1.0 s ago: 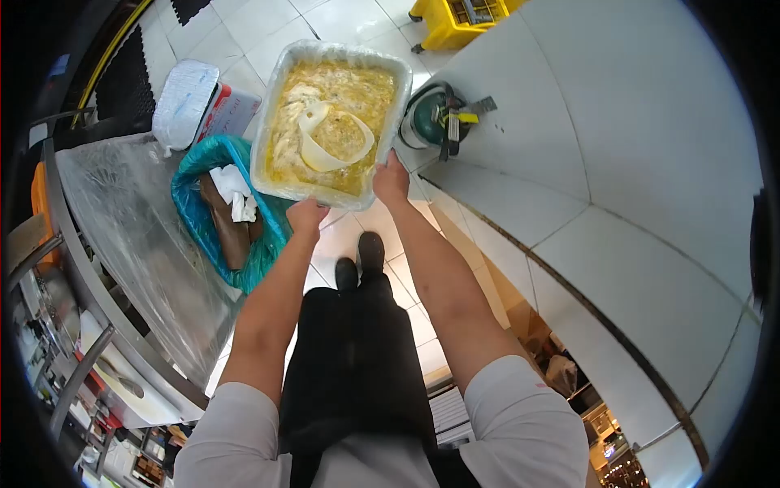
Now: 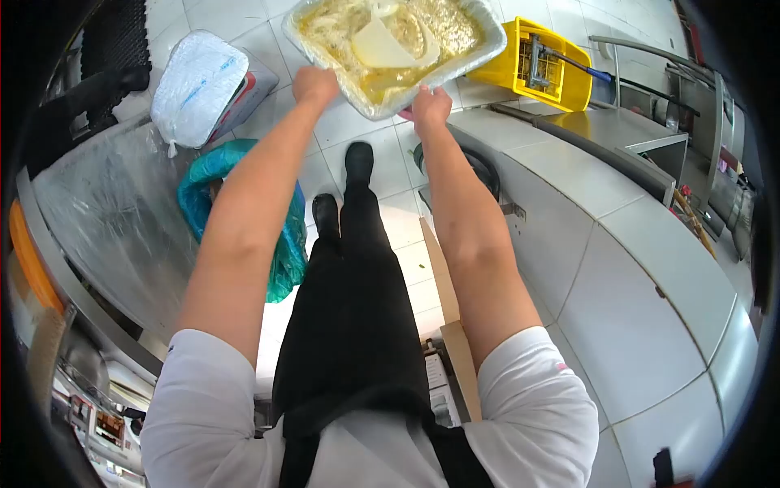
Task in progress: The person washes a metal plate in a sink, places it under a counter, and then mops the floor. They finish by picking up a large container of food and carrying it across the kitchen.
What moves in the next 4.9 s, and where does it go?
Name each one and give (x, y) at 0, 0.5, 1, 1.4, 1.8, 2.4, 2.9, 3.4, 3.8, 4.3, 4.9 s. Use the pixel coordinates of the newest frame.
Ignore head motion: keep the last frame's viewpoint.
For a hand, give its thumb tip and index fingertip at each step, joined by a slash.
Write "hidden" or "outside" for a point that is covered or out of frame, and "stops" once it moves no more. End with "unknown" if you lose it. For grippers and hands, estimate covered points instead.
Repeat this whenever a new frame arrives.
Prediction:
large plastic tub of yellow food with a scoop: (394, 37) outside outside outside outside outside outside hidden hidden hidden outside
left hand: (329, 76)/(324, 82) (329, 21)/(322, 22) outside outside outside outside unknown
right hand: (421, 87)/(420, 85) (428, 31)/(420, 37) outside outside outside outside outside outside outside outside outside

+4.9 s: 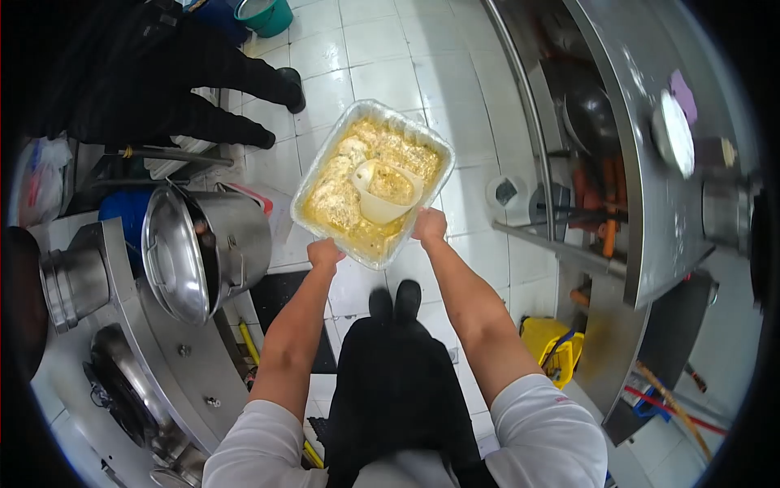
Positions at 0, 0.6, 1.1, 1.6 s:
large plastic tub of yellow food with a scoop: (373, 183) (372, 76) (359, 13) outside
left hand: (336, 241)/(337, 244) (341, 123)/(342, 128) (331, 51)/(333, 56) (319, 27)/(318, 30)
right hand: (419, 209)/(418, 217) (418, 87)/(418, 96) (400, 14)/(398, 21) outside

